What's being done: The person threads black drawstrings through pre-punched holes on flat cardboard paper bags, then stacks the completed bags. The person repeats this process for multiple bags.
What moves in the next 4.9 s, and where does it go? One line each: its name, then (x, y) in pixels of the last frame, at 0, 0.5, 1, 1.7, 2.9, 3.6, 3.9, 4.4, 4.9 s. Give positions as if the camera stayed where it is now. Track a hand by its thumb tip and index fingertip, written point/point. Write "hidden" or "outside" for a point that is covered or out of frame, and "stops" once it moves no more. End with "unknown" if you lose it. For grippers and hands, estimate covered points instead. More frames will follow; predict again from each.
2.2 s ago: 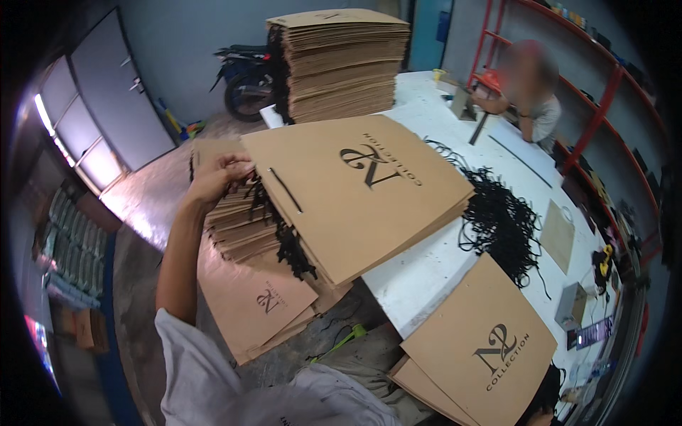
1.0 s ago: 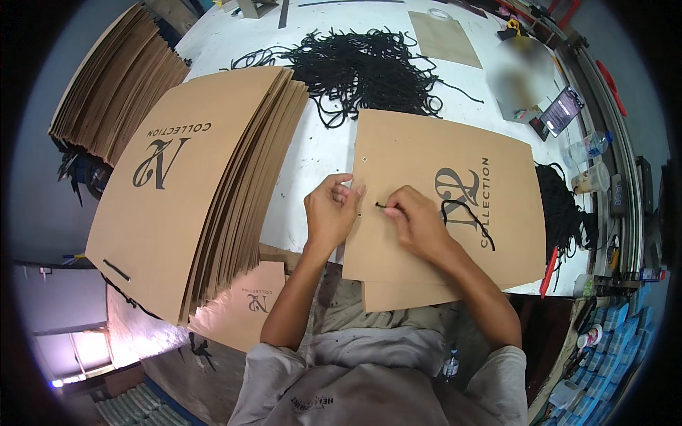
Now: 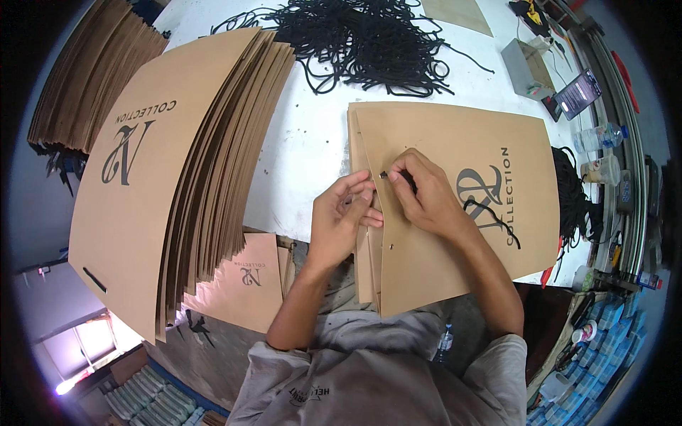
black drawstring: (474, 203) (470, 205) (441, 209) (441, 194) (414, 180) (409, 185) (410, 182) (399, 204) (395, 197)
left hand: (372, 195)/(368, 178) (372, 190)/(371, 179) (365, 183)/(381, 182) (364, 202)/(370, 189) (374, 245)/(373, 224) (376, 259)/(374, 230) (358, 256)/(355, 236) (388, 257)/(393, 234) (369, 249)/(368, 244)
right hand: (395, 176)/(397, 174) (391, 185)/(394, 178) (377, 226)/(377, 220) (377, 194)/(370, 194) (406, 252)/(410, 243) (391, 260)/(396, 255) (386, 256)/(388, 246) (371, 310)/(361, 308) (387, 250)/(383, 246)

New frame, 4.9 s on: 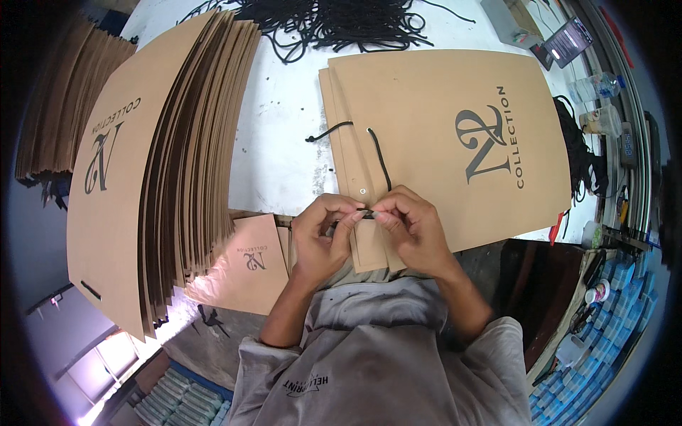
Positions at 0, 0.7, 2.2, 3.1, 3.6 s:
brown paper bag with logo: (450, 154) (450, 154) (430, 169) (428, 163) (423, 165)
black drawstring: (380, 158) (356, 159) hidden (346, 258) (346, 258)
black drawstring: hidden hidden (396, 134) (401, 133) (404, 162)
left hand: (359, 215)/(356, 211) (331, 247)/(312, 213) (303, 169)/(310, 163) (333, 179)/(330, 157) (306, 200)/(315, 177)
right hand: (378, 215)/(373, 211) (354, 231)/(347, 210) (348, 165)/(342, 161) (347, 164)/(346, 161) (336, 191)/(328, 183)

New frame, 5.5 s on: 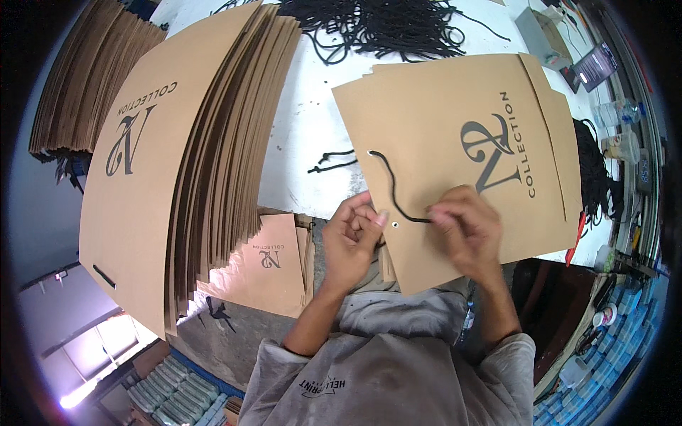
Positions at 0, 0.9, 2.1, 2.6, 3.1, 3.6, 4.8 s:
brown paper bag with logo: (460, 165) (464, 162) (481, 151) (504, 150) (504, 150) (504, 150) (470, 175)
black drawstring: (391, 181) (397, 171) (386, 174) (392, 171) (391, 160) (378, 161) (385, 194)
left hand: (380, 215)/(374, 193) (390, 229)/(382, 193) (296, 204)/(293, 200) (340, 205)/(379, 195) (381, 214)/(381, 187) (362, 196)/(361, 188) (378, 186)/(379, 186)
right hand: (438, 214)/(437, 212) (409, 223)/(409, 219) (418, 200)/(426, 190) (378, 255)/(373, 245) (388, 226)/(380, 222) (380, 205)/(377, 203) (473, 211)/(488, 166)

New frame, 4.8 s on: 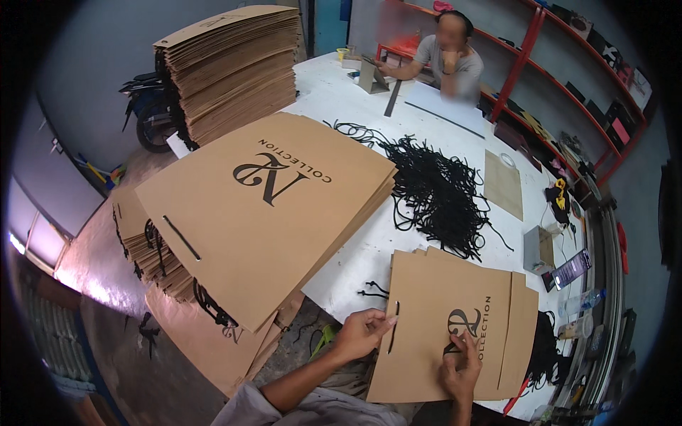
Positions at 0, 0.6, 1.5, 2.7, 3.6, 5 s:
brown paper bag with logo: (453, 332) outside (256, 184) stops
black drawstring: (393, 327) (113, 198) hidden hidden hidden hidden
black drawstring: hidden hidden (543, 322) (472, 343) (452, 345) (444, 315)
left hand: (393, 320)/(390, 321) (76, 220)/(86, 211) (260, 363)/(257, 370) (413, 306)/(417, 287) (390, 301)/(392, 294) (387, 316)/(388, 315)
right hand: (445, 358)/(466, 331) (554, 341)/(561, 332) (545, 328)/(543, 325) (434, 308)/(433, 304) (410, 310)/(412, 302) (395, 309)/(398, 303)

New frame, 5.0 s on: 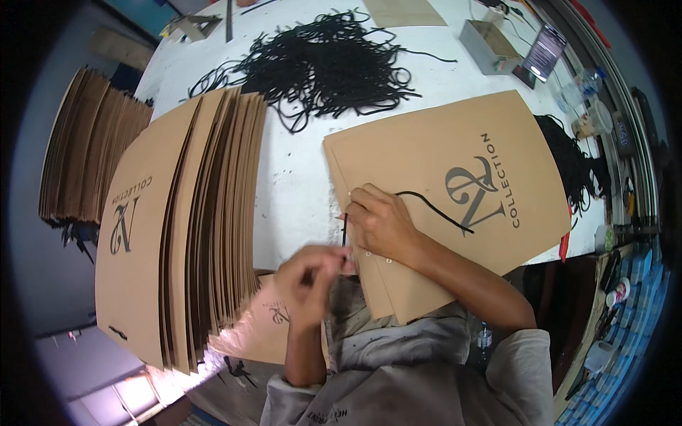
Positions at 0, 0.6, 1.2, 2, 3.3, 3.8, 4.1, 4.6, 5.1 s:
brown paper bag with logo: (453, 202) (452, 203) (450, 205) (448, 201) (448, 201) (448, 201) (448, 201) (436, 202) (431, 176)
black drawstring: (410, 194) (413, 192) (404, 216) (378, 227) (368, 222) (365, 224) (359, 222) (357, 304) (357, 304)
left hand: (332, 248)/(334, 244) (389, 262)/(372, 240) (389, 271)/(379, 239) (358, 284)/(353, 273) (354, 272)/(350, 273) (367, 272)/(368, 261) (342, 284)/(341, 290) (386, 321)/(397, 301) (141, 284)/(155, 242)
right hand: (351, 221)/(350, 212) (425, 251)/(427, 242) (400, 265)/(402, 260) (381, 288)/(384, 264) (371, 269)/(367, 260) (374, 270)/(371, 265) (362, 283)/(361, 274) (521, 199)/(525, 165) (575, 170)/(570, 176)

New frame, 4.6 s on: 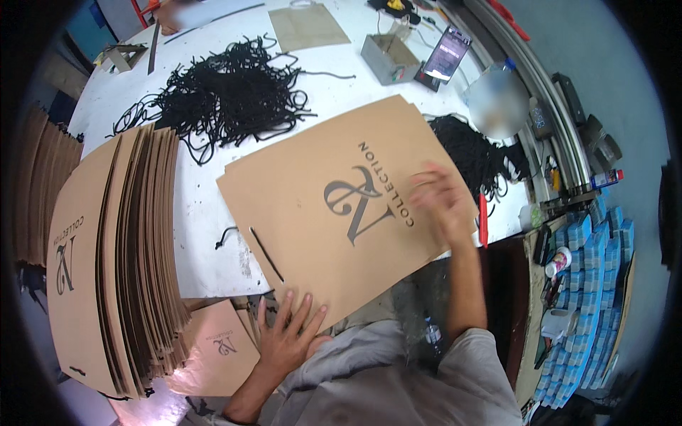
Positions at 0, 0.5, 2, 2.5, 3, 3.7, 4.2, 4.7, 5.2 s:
brown paper bag with logo: (341, 213) (294, 188) (331, 228) (329, 227) (324, 228) (327, 221) stops
black drawstring: hidden hidden (333, 215) (337, 213) (323, 225) (296, 202) (296, 203) (292, 200) (290, 215)
left hand: (312, 332)/(317, 311) (81, 300)/(88, 266) (254, 260)/(247, 241) (256, 251)/(250, 244) (221, 258)/(251, 242) (249, 256)/(240, 255) (244, 280)/(248, 278) (299, 287)/(274, 268) (285, 293)/(277, 266)
right hand: (422, 196)/(425, 164) (488, 161)/(484, 167) (276, 248)/(275, 242) (267, 243)/(270, 240) (262, 265)/(253, 259) (263, 252)/(260, 252) (260, 260)/(254, 253) (319, 251)/(328, 250) (311, 286)/(310, 282)

